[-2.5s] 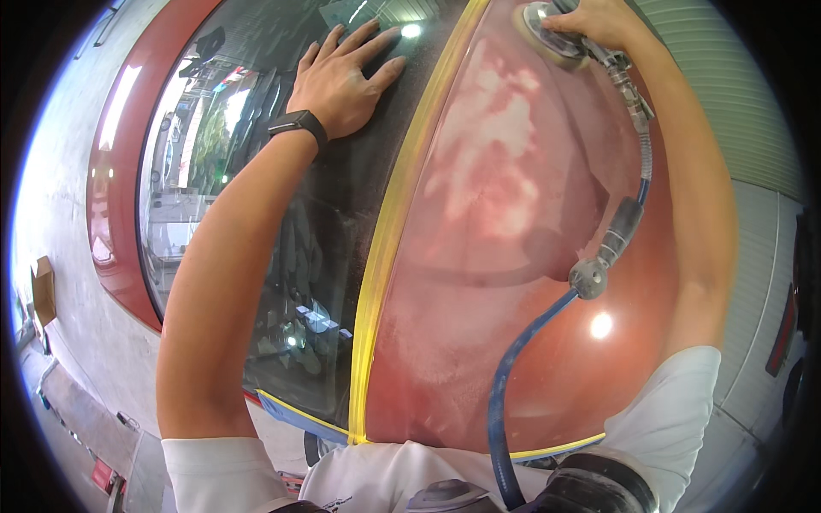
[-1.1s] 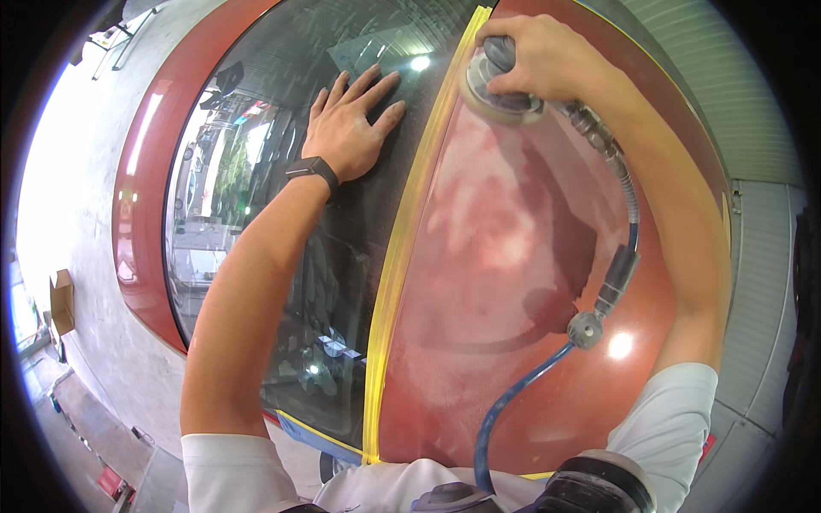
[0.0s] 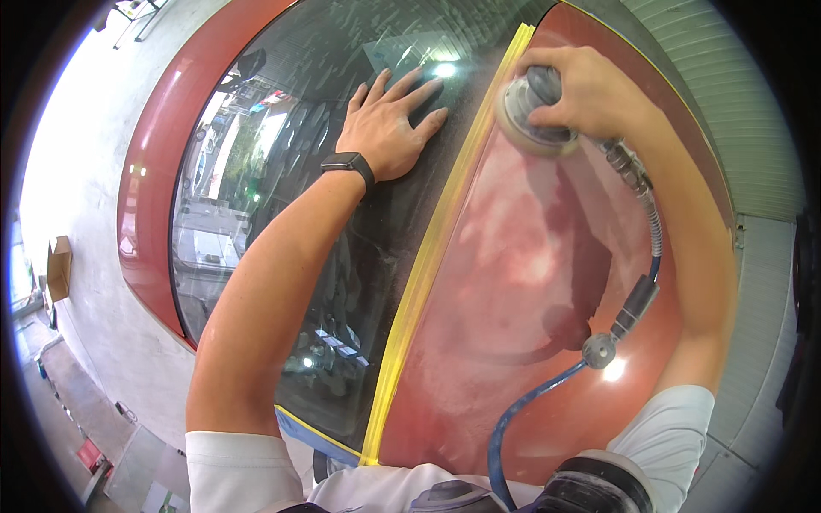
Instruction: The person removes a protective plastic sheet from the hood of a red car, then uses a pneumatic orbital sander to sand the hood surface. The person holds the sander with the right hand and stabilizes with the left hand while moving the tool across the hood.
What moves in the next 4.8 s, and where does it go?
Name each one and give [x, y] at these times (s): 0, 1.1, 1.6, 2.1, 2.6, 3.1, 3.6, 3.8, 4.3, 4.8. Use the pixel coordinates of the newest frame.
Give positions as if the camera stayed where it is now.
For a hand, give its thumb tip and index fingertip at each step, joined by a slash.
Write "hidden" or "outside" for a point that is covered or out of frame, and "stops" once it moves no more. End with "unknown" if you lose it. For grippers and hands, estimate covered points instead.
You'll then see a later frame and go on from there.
pneumatic orbital sander: [539, 109] [542, 95] [554, 113] [590, 102] [599, 125] [547, 264] [570, 179] [536, 298] [572, 179] [519, 271]
right hand: [543, 102]/[532, 61] [556, 92]/[543, 55] [562, 110]/[555, 67] [594, 105]/[593, 69] [601, 135]/[599, 95] [559, 289]/[547, 246] [577, 191]/[570, 146] [553, 327]/[533, 289] [575, 193]/[567, 144] [539, 304]/[517, 265]

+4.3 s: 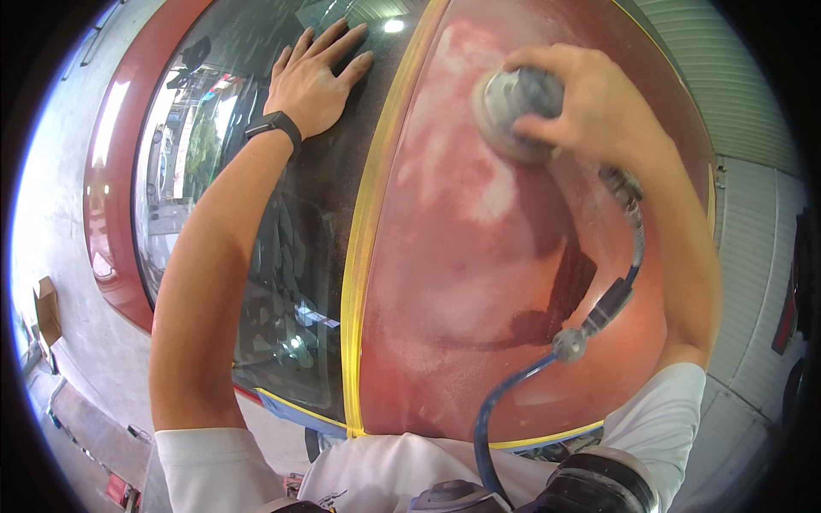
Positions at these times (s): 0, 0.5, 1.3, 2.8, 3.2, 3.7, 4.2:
pneumatic orbital sander: [521, 112] [471, 218] [520, 230] [592, 163] [488, 303] [498, 298] [544, 264]
right hand: [526, 127]/[510, 74] [498, 253]/[466, 212] [533, 270]/[517, 220] [587, 178]/[594, 133] [502, 343]/[477, 306] [518, 334]/[498, 294] [549, 298]/[544, 253]

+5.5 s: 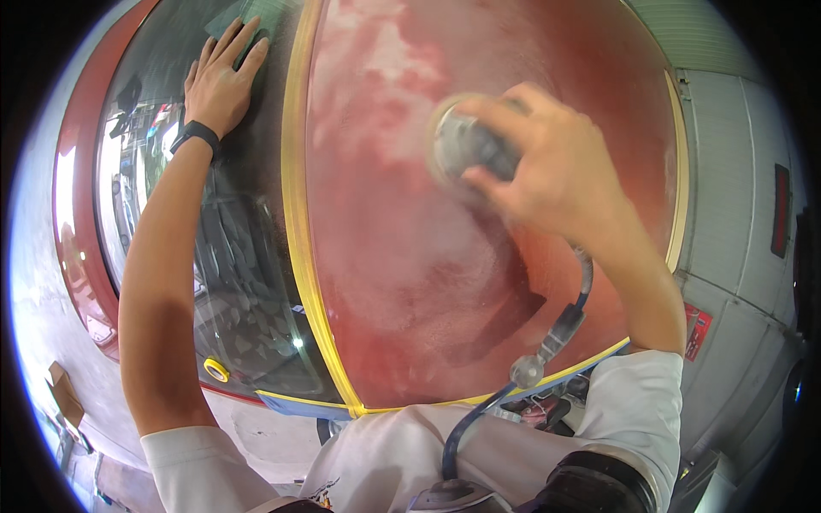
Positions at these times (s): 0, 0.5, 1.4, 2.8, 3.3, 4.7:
pneumatic orbital sander: [472, 146] [538, 86] [446, 112] [416, 164] [464, 84] [470, 31]
right hand: [488, 166]/[475, 109] [537, 97]/[537, 51] [467, 121]/[454, 70] [447, 190]/[410, 143] [488, 88]/[474, 35] [478, 39]/[462, 1]

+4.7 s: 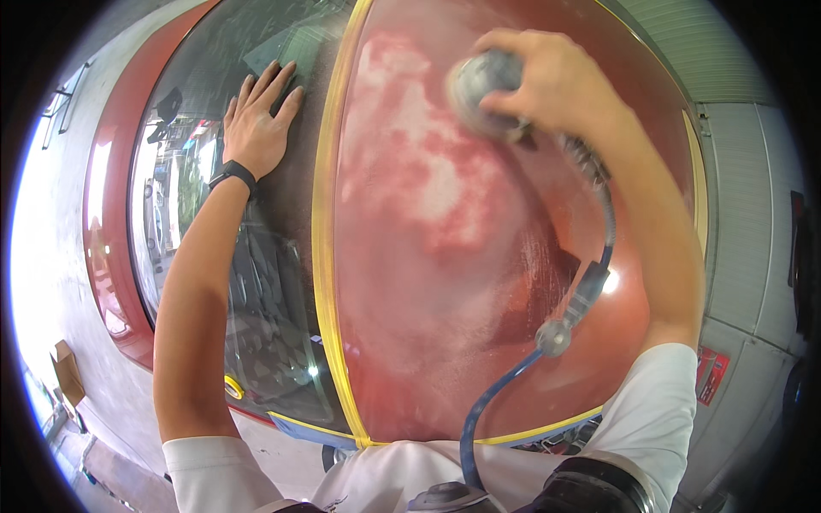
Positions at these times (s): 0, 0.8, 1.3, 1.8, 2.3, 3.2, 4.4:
pneumatic orbital sander: [491, 91] [500, 66] [504, 56] [424, 299] [508, 59] [523, 174] [521, 231]
right hand: [498, 99]/[484, 60] [495, 77]/[488, 33] [497, 60]/[495, 21] [442, 331]/[402, 313] [510, 69]/[506, 28] [528, 193]/[516, 142] [521, 260]/[520, 207]

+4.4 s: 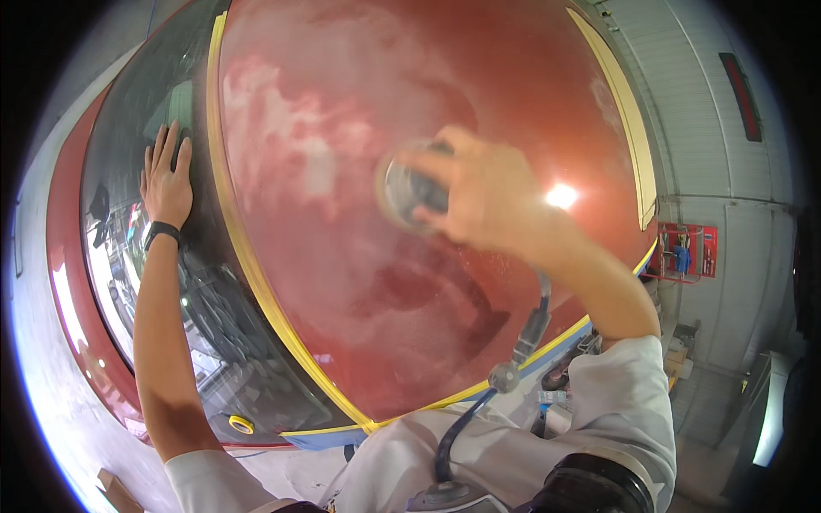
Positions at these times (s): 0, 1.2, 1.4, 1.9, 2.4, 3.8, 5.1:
pneumatic orbital sander: [417, 187] [388, 246] [411, 145] [393, 273] [416, 279] [432, 143] [432, 90]
right hand: [429, 214]/[405, 166] [403, 278]/[366, 247] [425, 162]/[404, 113] [424, 291]/[380, 271] [446, 294]/[407, 264] [436, 157]/[420, 109] [431, 106]/[420, 61]

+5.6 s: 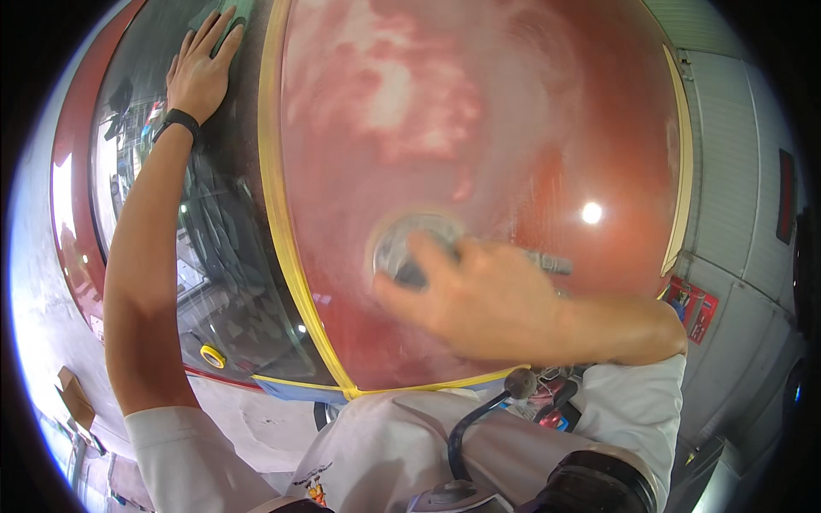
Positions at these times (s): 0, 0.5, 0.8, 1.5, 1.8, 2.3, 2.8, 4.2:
pneumatic orbital sander: [416, 255] [427, 264] [408, 186] [382, 182] [456, 223] [420, 215] [490, 117] outside
right hand: [435, 295]/[392, 270] [450, 295]/[409, 278] [448, 224]/[398, 190] [434, 213]/[382, 178] [480, 260]/[447, 222] [455, 253]/[418, 209] [501, 135]/[485, 79] outside

